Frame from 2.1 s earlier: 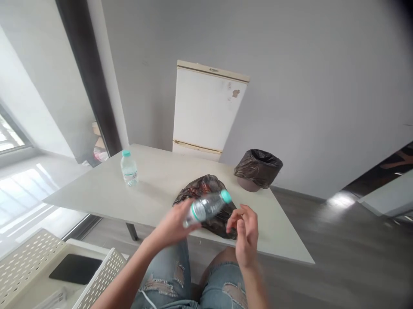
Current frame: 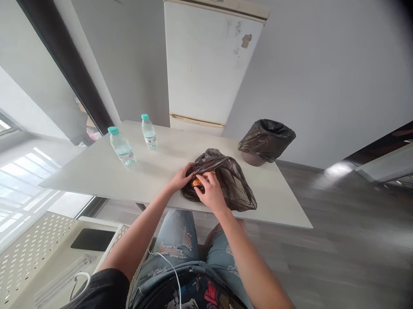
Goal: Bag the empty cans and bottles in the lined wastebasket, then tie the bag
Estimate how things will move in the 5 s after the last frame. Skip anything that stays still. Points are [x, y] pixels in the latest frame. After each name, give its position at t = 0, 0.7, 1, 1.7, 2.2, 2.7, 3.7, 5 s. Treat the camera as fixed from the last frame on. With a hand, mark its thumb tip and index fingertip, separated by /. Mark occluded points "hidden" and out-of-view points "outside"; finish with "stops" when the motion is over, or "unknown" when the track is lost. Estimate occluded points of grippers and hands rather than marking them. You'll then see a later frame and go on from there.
orange soda can: [197, 183] [202, 183] [196, 176] [154, 163] stops
orange soda can: hidden hidden hidden hidden hidden [212, 183] [248, 206] [168, 143]
loose black plastic bag: [221, 179] [212, 179] [210, 182] [205, 186] [198, 185] [197, 184] [183, 214] [168, 209]
left hand: [194, 173]/[196, 165] [186, 173]/[189, 171] unknown
right hand: [198, 187]/[196, 176] [204, 191]/[211, 179] [196, 184]/[206, 171] [149, 162]/[157, 153] [209, 182]/[209, 188] [212, 188]/[216, 177] [261, 195]/[252, 186] [166, 143]/[167, 135]

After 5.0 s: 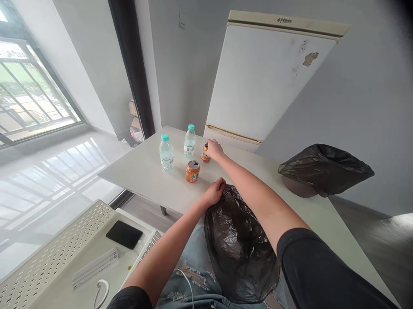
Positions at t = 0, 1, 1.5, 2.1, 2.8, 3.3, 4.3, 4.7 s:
loose black plastic bag: [240, 245] [235, 236] [254, 230] [258, 209] [257, 207] [259, 205] [264, 201] [253, 194]
left hand: [224, 186]/[224, 187] [223, 181]/[223, 183] [238, 200]/[236, 190] [230, 189]/[233, 186] [264, 223]/[261, 210] [220, 197]/[219, 193] [266, 190]/[269, 184] [265, 208]/[265, 194]
right hand: [205, 152]/[207, 145] [263, 200]/[261, 205] [297, 200]/[286, 202] [294, 205]/[293, 203] [296, 209]/[293, 205] [308, 215]/[307, 205] [326, 223]/[339, 214] [282, 206]/[278, 197]

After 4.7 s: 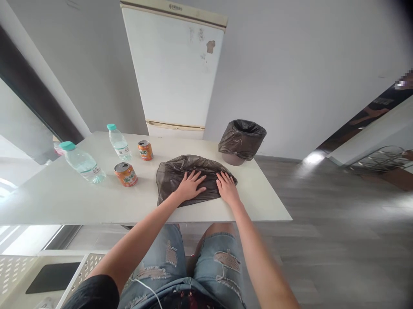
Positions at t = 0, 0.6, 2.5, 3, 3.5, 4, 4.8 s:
loose black plastic bag: [196, 179] [192, 182] [211, 176] [193, 176] [192, 175] [193, 172] [192, 169]
left hand: [205, 187]/[205, 175] [215, 176]/[216, 166] [186, 172]/[187, 169] [186, 169]/[190, 165] [184, 170]/[188, 165] [172, 167]/[182, 168] [174, 164]/[177, 164]
right hand: [218, 180]/[217, 174] [216, 174]/[214, 165] [241, 167]/[240, 162] [187, 174]/[192, 162] [192, 173]/[192, 163] [213, 167]/[207, 170] [209, 162]/[208, 165]

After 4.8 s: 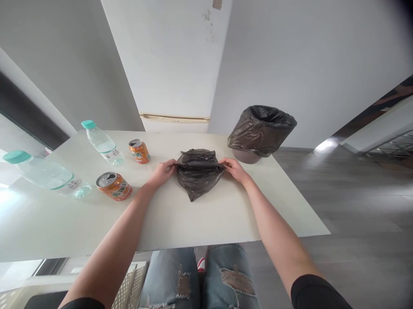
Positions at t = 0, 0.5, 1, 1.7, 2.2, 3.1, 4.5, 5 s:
left hand: [175, 168]/[179, 167] [178, 173]/[183, 163] [177, 165]/[177, 172] [173, 165]/[179, 160] [197, 180]/[198, 166] [196, 177]/[192, 164] stops
right hand: [220, 165]/[218, 167] [216, 169]/[214, 157] [217, 175]/[213, 171] [211, 163]/[215, 167] [205, 169]/[197, 160] [202, 172]/[197, 162] stops

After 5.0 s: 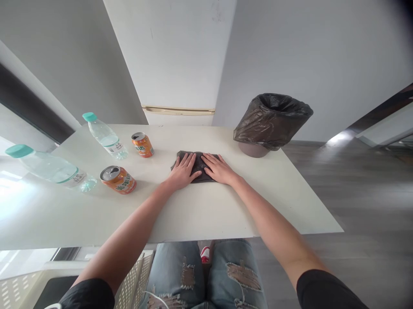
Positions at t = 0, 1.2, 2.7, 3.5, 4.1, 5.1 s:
loose black plastic bag: [199, 167] [199, 156] [203, 160] [204, 161] [202, 164] [202, 166]
left hand: [200, 171]/[197, 155] [188, 163]/[193, 158] [190, 162]/[193, 154] [191, 164]/[195, 155] [201, 171]/[202, 156] [199, 172]/[200, 159]
right hand: [205, 168]/[200, 157] [215, 168]/[208, 151] [213, 157]/[214, 143] [214, 159]/[210, 147] [206, 163]/[200, 152] [204, 168]/[201, 157]

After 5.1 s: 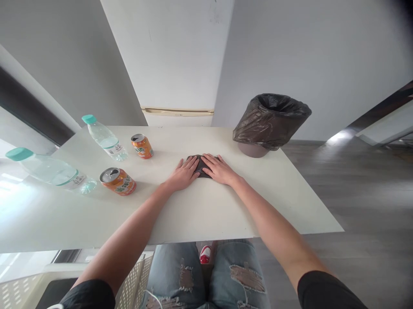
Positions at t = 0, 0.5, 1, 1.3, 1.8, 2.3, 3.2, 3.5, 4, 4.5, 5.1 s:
loose black plastic bag: [201, 167] [201, 167] [203, 167] [204, 167] [204, 166] [203, 170] [204, 171] [206, 173] [207, 175] stops
left hand: [199, 173]/[200, 160] [200, 173]/[201, 159] [196, 170]/[203, 169] [196, 171]/[203, 171] [192, 166]/[197, 166] [202, 180]/[203, 169] [195, 168]/[195, 157] [189, 168]/[194, 169] [197, 172]/[198, 170] stops
right hand: [203, 169]/[201, 158] [204, 169]/[201, 158] [207, 164]/[199, 154] [203, 171]/[196, 161] [210, 158]/[205, 155] [214, 165]/[208, 161] [209, 168]/[208, 163] [211, 164]/[209, 165] [213, 172]/[208, 172] [204, 174]/[198, 166] [209, 180]/[210, 180]

